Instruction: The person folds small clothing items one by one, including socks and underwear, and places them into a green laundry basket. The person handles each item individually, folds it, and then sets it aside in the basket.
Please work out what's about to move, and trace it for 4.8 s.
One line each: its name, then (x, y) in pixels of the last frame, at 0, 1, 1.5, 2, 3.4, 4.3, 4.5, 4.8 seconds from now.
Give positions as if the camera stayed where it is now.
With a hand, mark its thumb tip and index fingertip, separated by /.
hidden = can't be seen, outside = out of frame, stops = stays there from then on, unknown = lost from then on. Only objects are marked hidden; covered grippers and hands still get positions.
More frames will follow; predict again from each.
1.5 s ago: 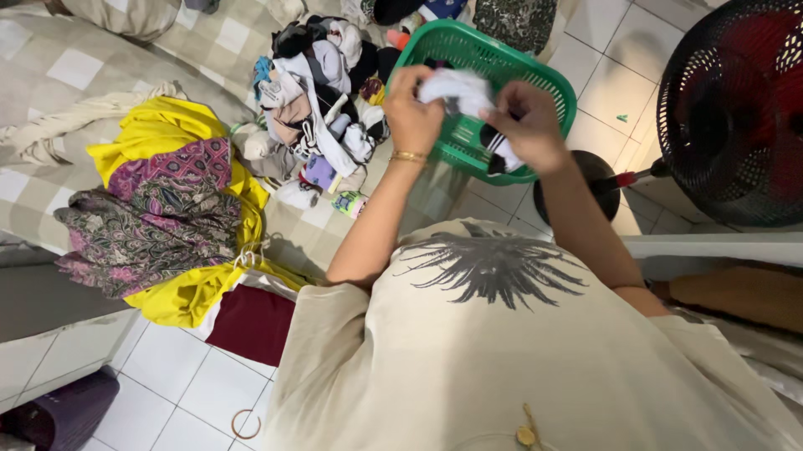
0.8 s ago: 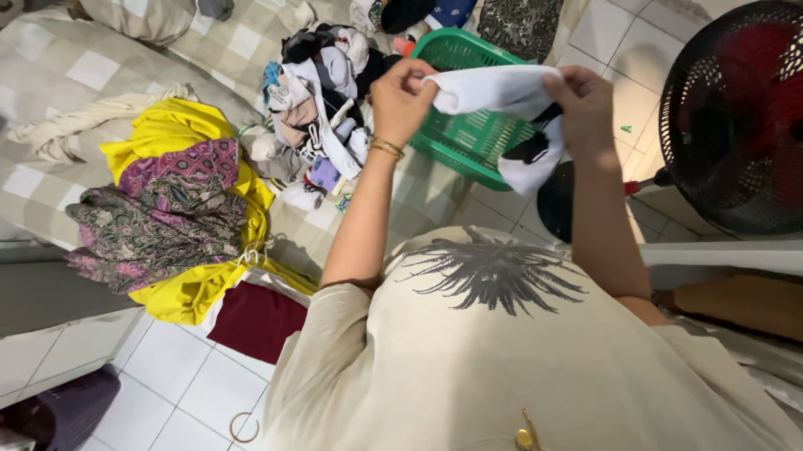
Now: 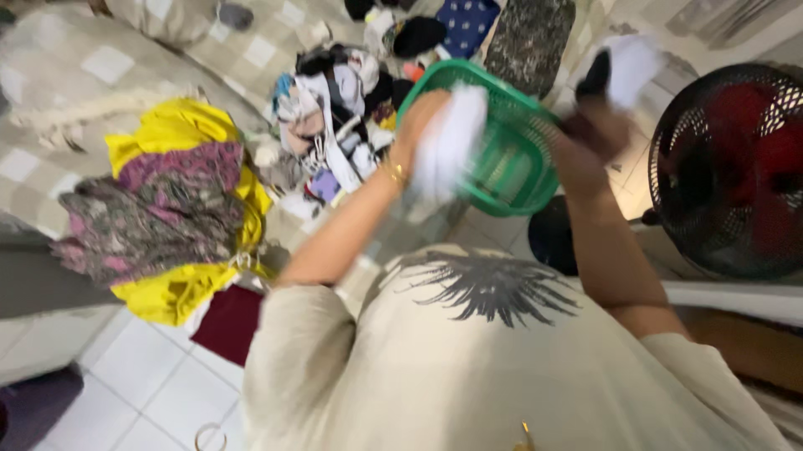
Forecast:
white sock with black sole: (449, 144) (519, 31) (472, 63) (503, 87) (494, 109) (491, 126) (487, 128) (516, 95)
white sock with black sole: (615, 78) (525, 113) (508, 127) (489, 157) (480, 180) (498, 179) (515, 177) (565, 163)
left hand: (442, 125)/(445, 114) (458, 62)/(472, 45) (477, 70)/(472, 72) (465, 85)/(465, 97) (477, 129)/(476, 122) (456, 140)/(466, 117) (455, 134)/(460, 120) (366, 95)/(363, 89)
right hand: (526, 108)/(544, 101) outside (492, 92)/(510, 89) (544, 81)/(535, 88) (519, 96)/(508, 95) (532, 104)/(531, 100) (509, 122)/(506, 119) (624, 77)/(623, 84)

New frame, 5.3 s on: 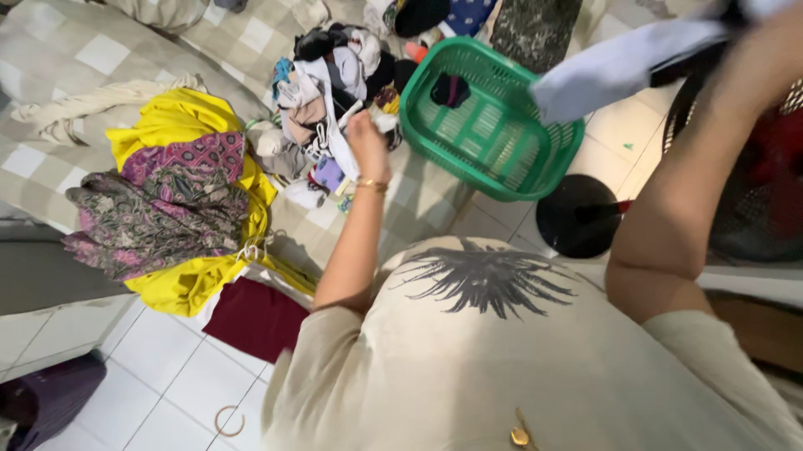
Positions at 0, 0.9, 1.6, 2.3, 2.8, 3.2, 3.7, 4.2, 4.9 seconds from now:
white sock with black sole: (759, 10) (446, 68) (500, 102) (466, 97) (496, 93) (494, 129) (495, 136) (621, 148) (602, 209)
white sock with black sole: (627, 65) (527, 69) (476, 145) (509, 135) (517, 138) (508, 140) (506, 144) (628, 164) (613, 222)
left hand: (364, 110)/(372, 118) (453, 51)/(446, 43) (488, 105)/(497, 97) (455, 96)/(467, 74) (493, 87)/(497, 70) (488, 111)/(504, 90) (498, 117)/(503, 99) (525, 138)/(530, 121) (630, 195)/(644, 174)
right hand: outside/(709, 3) outside (407, 222)/(403, 195) (561, 105)/(571, 95) (518, 113)/(524, 96) (516, 96)/(526, 79) (528, 97)/(533, 84) (706, 129)/(690, 120) (672, 183)/(686, 172)

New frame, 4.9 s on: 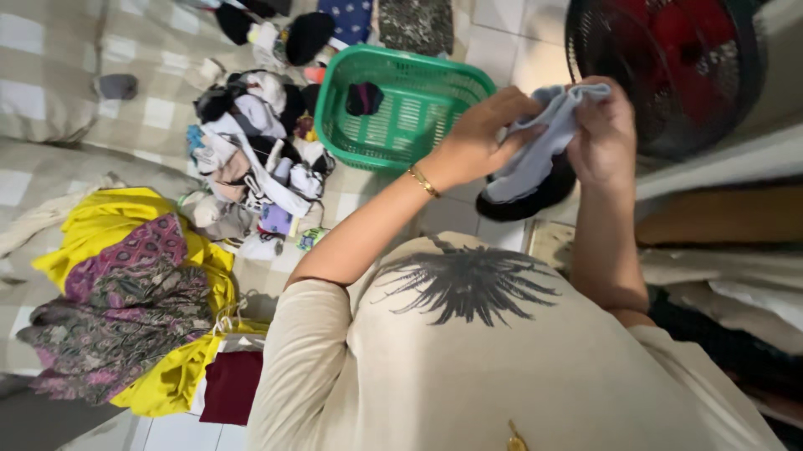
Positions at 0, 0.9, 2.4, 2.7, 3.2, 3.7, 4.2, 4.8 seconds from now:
white sock with black sole: (527, 153) (394, 66) (392, 40) (383, 35) (362, 46) (362, 73) (378, 72) (417, 144)
white sock with black sole: (542, 160) (472, 18) (404, 44) (396, 37) (373, 50) (373, 76) (388, 76) (423, 144)
left hand: (540, 130)/(543, 107) (391, 17)/(376, 4) outside outside outside (318, 6)/(321, 31) (315, 11)/(314, 4) (364, 171)/(369, 164)
right hand: (581, 102)/(587, 87) outside (440, 34)/(433, 4) (423, 73)/(463, 28) (413, 54)/(420, 49) (399, 76)/(419, 78) (395, 128)/(383, 108) (463, 108)/(455, 88)

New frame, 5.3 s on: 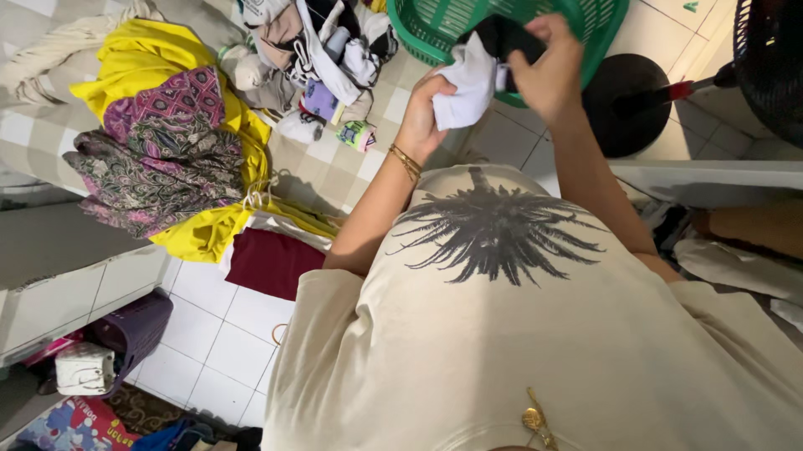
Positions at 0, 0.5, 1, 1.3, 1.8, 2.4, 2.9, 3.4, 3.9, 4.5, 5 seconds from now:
white sock with black sole: (481, 73) (477, 80) (465, 82) (467, 84) (473, 42) (497, 44) (482, 87) (482, 71) (438, 60) (441, 5) (425, 1)
white sock with black sole: (487, 75) (484, 82) (471, 84) (473, 85) (475, 42) (500, 44) (485, 88) (483, 72) (440, 61) (442, 5) (425, 1)
left hand: (449, 88)/(462, 68) (450, 94)/(468, 76) (467, 84)/(464, 64) (468, 87)/(470, 57) (469, 75)/(461, 51) (476, 74)/(478, 57) (456, 55)/(469, 52) (460, 69)/(473, 54) (453, 72)/(439, 63) (394, 106)/(399, 112) (389, 95)/(391, 100)
right hand: (514, 50)/(529, 29) (510, 73)/(502, 62) (488, 84)/(486, 65) (500, 86)/(496, 70) (487, 84)/(497, 67) (513, 68)/(521, 59) (516, 78)/(490, 64) (508, 72)/(494, 53) (485, 76)/(500, 44) (450, 34)/(453, 8) (432, 14)/(440, 17)

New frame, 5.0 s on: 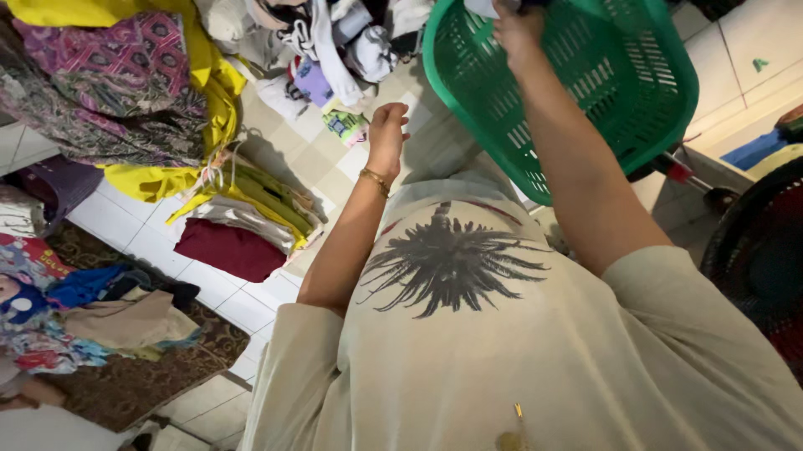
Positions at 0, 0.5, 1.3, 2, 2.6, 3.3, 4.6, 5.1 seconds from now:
white sock with black sole: (484, 6) (488, 15) (583, 84) stops
white sock with black sole: (486, 6) (489, 15) (583, 84) stops
white sock with black X marks: (371, 53) (371, 53) (370, 56) (424, 165) (414, 224) (406, 233) (551, 44) (488, 261)
white sock with black X marks: (374, 55) (374, 55) (372, 57) (436, 164) (436, 220) (445, 222) (785, 384) (631, 394)
left hand: (401, 106)/(403, 105) (411, 85)/(414, 86) (386, 90)/(364, 48) (423, 159)/(411, 128) (346, 199)/(385, 169) (396, 208)/(421, 177) (522, 80)/(513, 58) (466, 229)/(482, 160)
right hand: outside (480, 12)/(488, 12) (575, 67)/(582, 62) (429, 170)/(457, 121) (497, 194)/(507, 159) (442, 226)/(454, 207) (745, 341)/(779, 317) (690, 319)/(704, 302)

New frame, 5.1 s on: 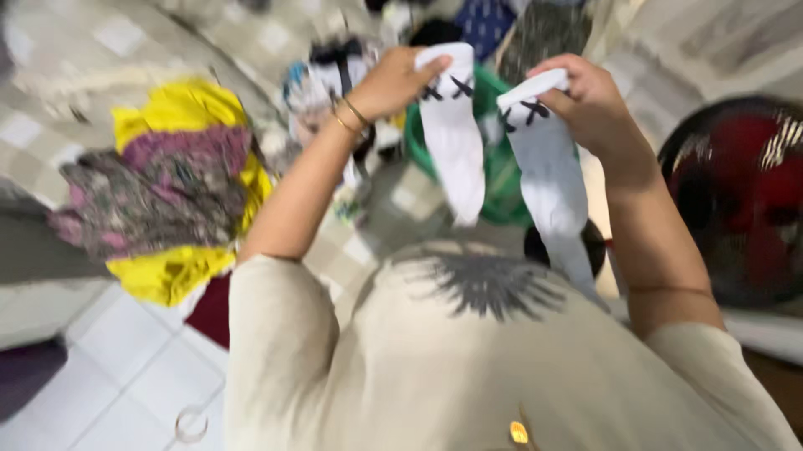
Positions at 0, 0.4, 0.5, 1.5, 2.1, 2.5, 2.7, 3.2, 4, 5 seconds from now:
white sock with black X marks: (454, 132) (434, 48) (432, 33) (449, 85) (424, 99) (435, 125) (433, 128) (442, 89) (470, 72) (498, 109)
white sock with black X marks: (550, 182) (511, 35) (506, 25) (545, 73) (523, 106) (517, 101) (493, 111) (596, 93) (532, 112) (515, 116)
left hand: (442, 81)/(443, 76) outside outside outside (528, 61)/(515, 34) (513, 74)/(509, 52) (518, 83)/(508, 61) (484, 27)/(471, 2) outside (553, 31)/(557, 18)
right hand: (537, 108)/(534, 93) (547, 6)/outside outside (600, 22)/(583, 23) (573, 64)/(572, 36) (562, 78)/(552, 48) (572, 51)/(579, 40) (665, 25)/(666, 9) (564, 80)/(569, 69) (530, 38)/(541, 38)

